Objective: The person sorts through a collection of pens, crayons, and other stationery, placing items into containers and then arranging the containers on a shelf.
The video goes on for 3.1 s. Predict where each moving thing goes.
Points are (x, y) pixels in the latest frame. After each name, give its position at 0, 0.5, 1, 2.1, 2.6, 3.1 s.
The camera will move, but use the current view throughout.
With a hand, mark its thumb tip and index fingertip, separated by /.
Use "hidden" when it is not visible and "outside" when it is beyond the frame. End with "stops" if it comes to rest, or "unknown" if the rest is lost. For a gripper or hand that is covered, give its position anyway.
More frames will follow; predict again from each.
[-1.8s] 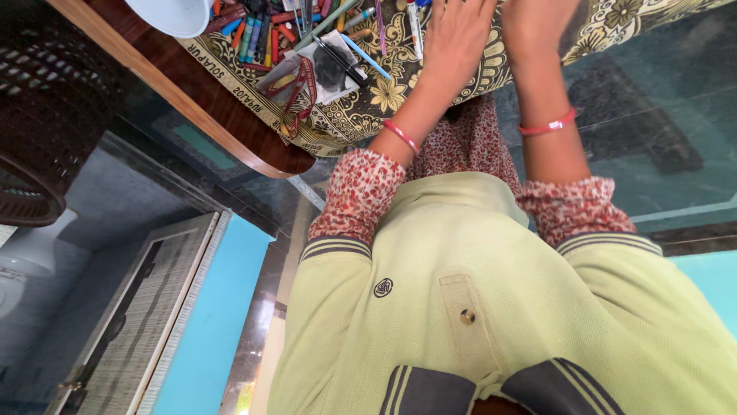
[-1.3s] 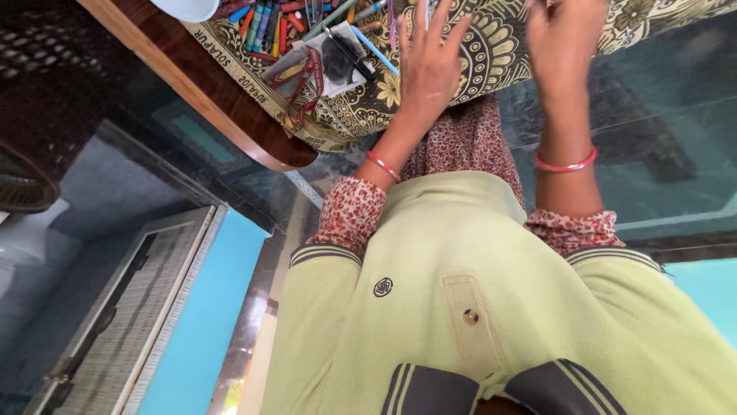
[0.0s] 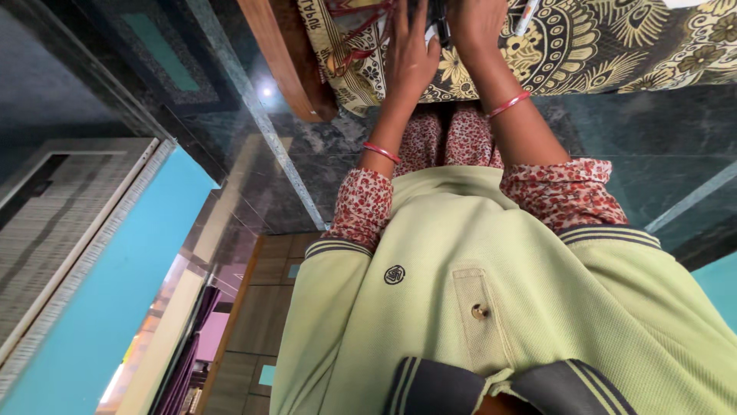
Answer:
clear ID card holder with red lanyard: (362, 18) (362, 18) (388, 2) outside (523, 39) (541, 22)
white paper with black drawing: (433, 29) (445, 14) outside stops
left hand: (434, 36)/outside (438, 28)/outside (379, 9)/outside outside (490, 39)/(504, 2) (511, 25)/outside

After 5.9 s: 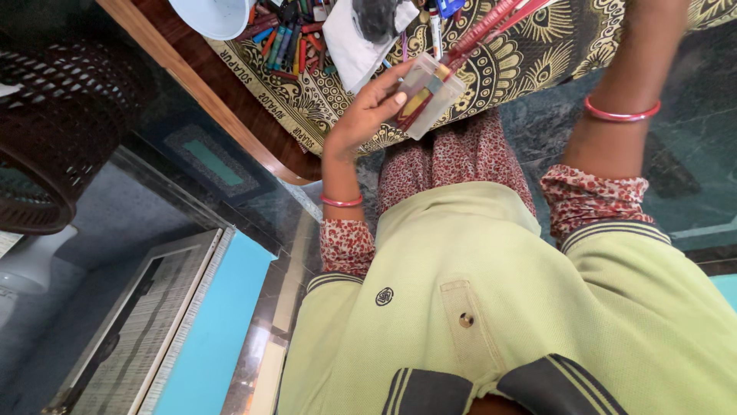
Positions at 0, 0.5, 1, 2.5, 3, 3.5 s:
clear ID card holder with red lanyard: (427, 95) (425, 97) (414, 50) (464, 58) (450, 27) (477, 22)
left hand: (407, 98)/(416, 62) (405, 95)/(417, 93) (366, 72)/(402, 50) (442, 56)/(444, 30) (430, 9)/(431, 0) outside

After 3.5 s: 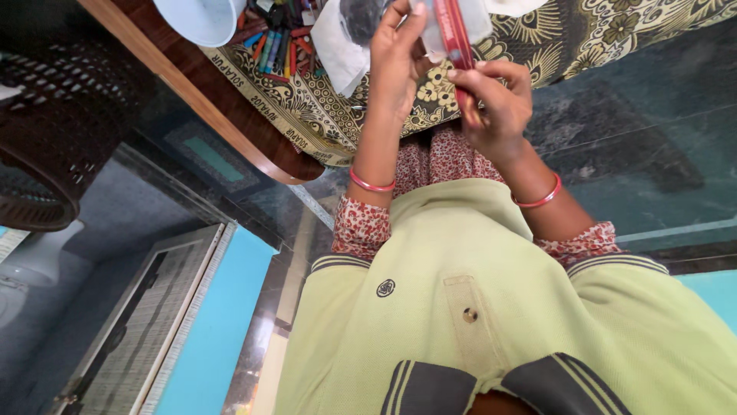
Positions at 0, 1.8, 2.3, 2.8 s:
clear ID card holder with red lanyard: (455, 31) hidden outside outside
white paper with black drawing: (350, 35) (350, 35) (346, 57) (375, 52)
left hand: (417, 8)/outside (483, 21)/outside (394, 68)/(376, 28) (396, 77)/(354, 33)

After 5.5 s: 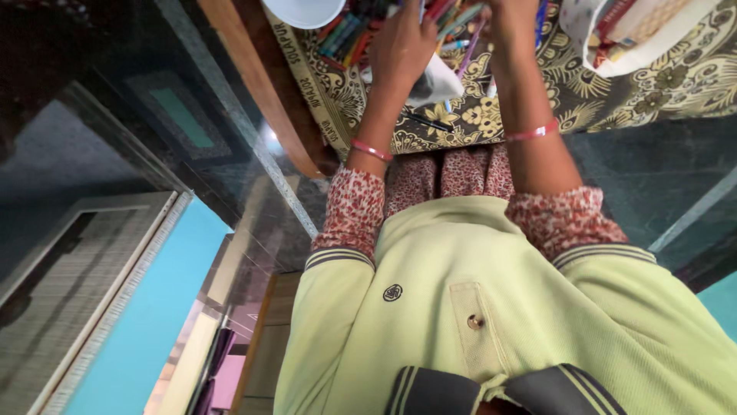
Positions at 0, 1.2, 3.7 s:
left hand: (424, 21)/outside (546, 65)/(563, 13) (530, 74)/(518, 65)

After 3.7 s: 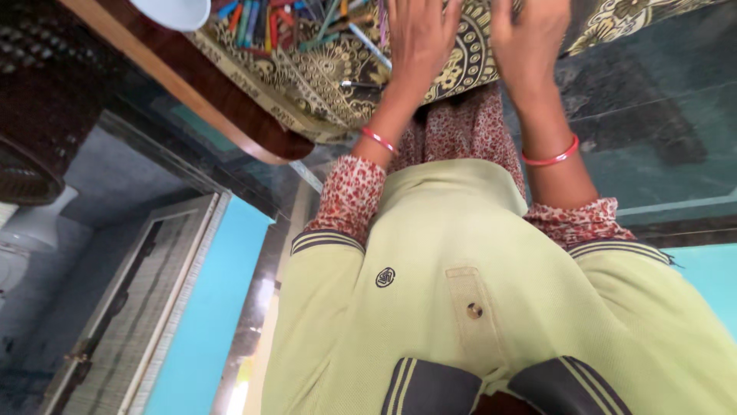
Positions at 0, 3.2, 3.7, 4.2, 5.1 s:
white dotted storage basket: hidden hidden hidden outside (521, 179)
small blue and white box: hidden hidden hidden outside (485, 164)
left hand: (456, 4)/outside outside/(465, 2) unknown

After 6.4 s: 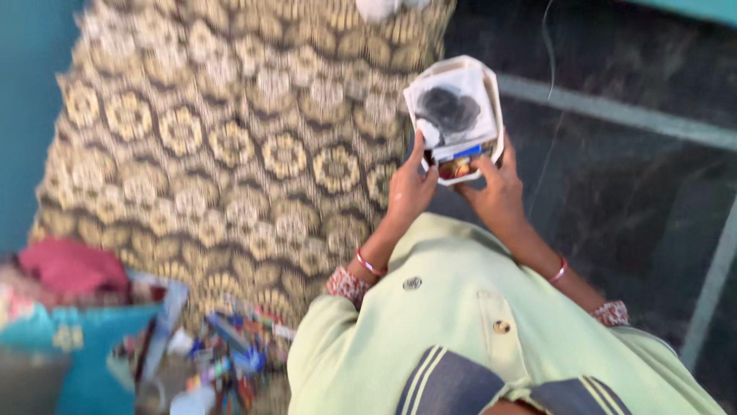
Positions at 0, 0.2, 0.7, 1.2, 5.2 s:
clear ID card holder with red lanyard: (455, 168) (470, 87) outside outside hidden
white paper with black drawing: (453, 110) (467, 15) outside outside hidden
white dotted storage basket: (456, 121) (471, 30) outside outside hidden
small blue and white box: (461, 153) (471, 69) outside outside hidden
left hand: (434, 169)/(415, 128) (447, 87)/(426, 37) outside outside outside
right hand: (453, 182)/(469, 156) (463, 102)/(481, 79) outside outside outside

